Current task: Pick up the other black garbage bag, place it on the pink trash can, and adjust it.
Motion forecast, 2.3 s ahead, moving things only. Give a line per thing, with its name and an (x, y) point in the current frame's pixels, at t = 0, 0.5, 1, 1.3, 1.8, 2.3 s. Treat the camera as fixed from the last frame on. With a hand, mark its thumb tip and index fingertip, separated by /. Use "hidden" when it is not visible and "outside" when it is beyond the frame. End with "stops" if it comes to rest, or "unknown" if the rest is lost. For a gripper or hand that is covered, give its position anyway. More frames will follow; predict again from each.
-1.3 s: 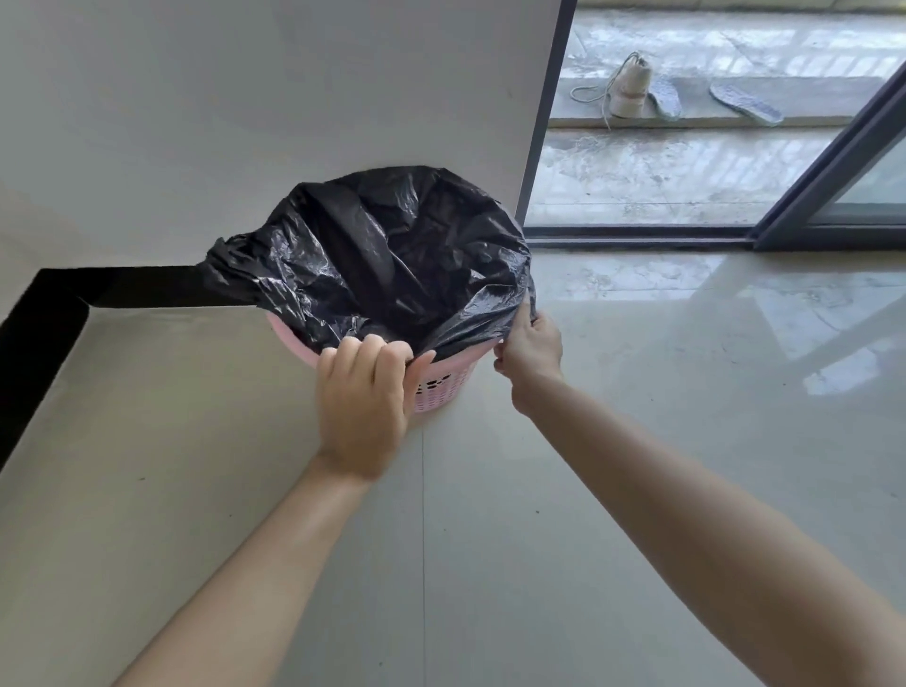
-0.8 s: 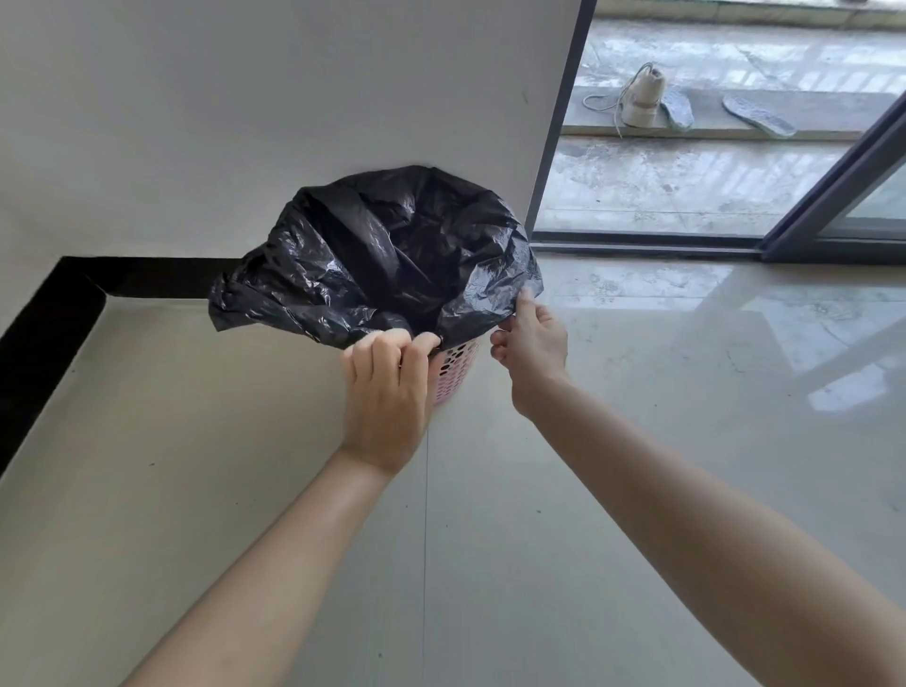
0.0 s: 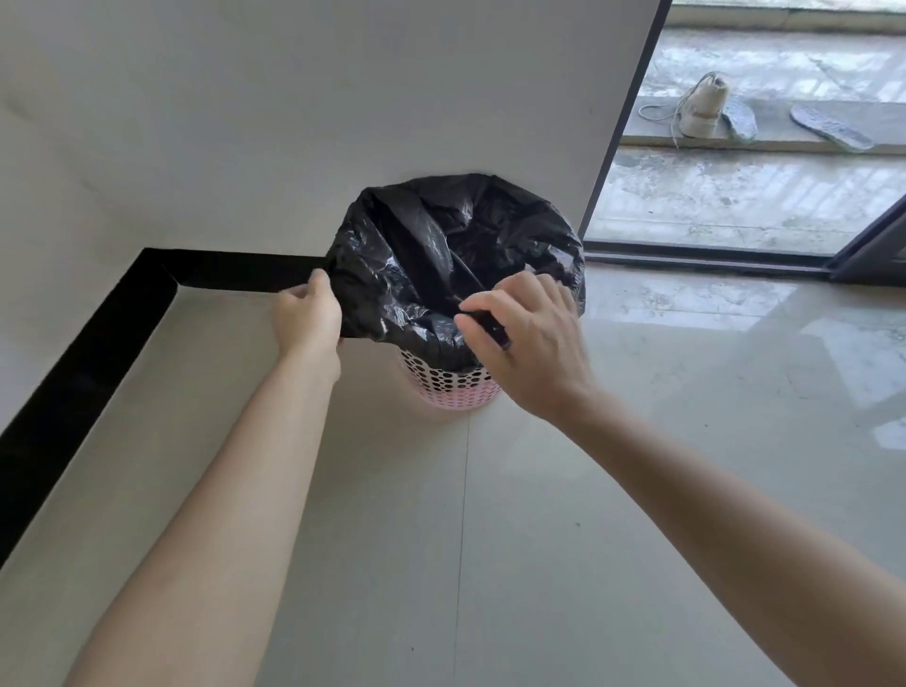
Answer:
black garbage bag: (450, 265) (462, 269) (464, 282) (463, 300) (455, 307) (461, 312)
pink perforated trash can: (450, 377) (450, 377) (462, 399) (462, 424) (458, 424) (467, 431)
left hand: (317, 274)/(324, 291) (359, 330)/(367, 331) (378, 281)/(357, 232) (388, 272)/(337, 216) (409, 338)/(410, 306) (376, 290)/(377, 238)
right hand: (466, 313)/(470, 308) (484, 360)/(484, 371) (555, 304)/(585, 250) (575, 300)/(585, 240) (479, 357)/(489, 379) (544, 327)/(509, 320)

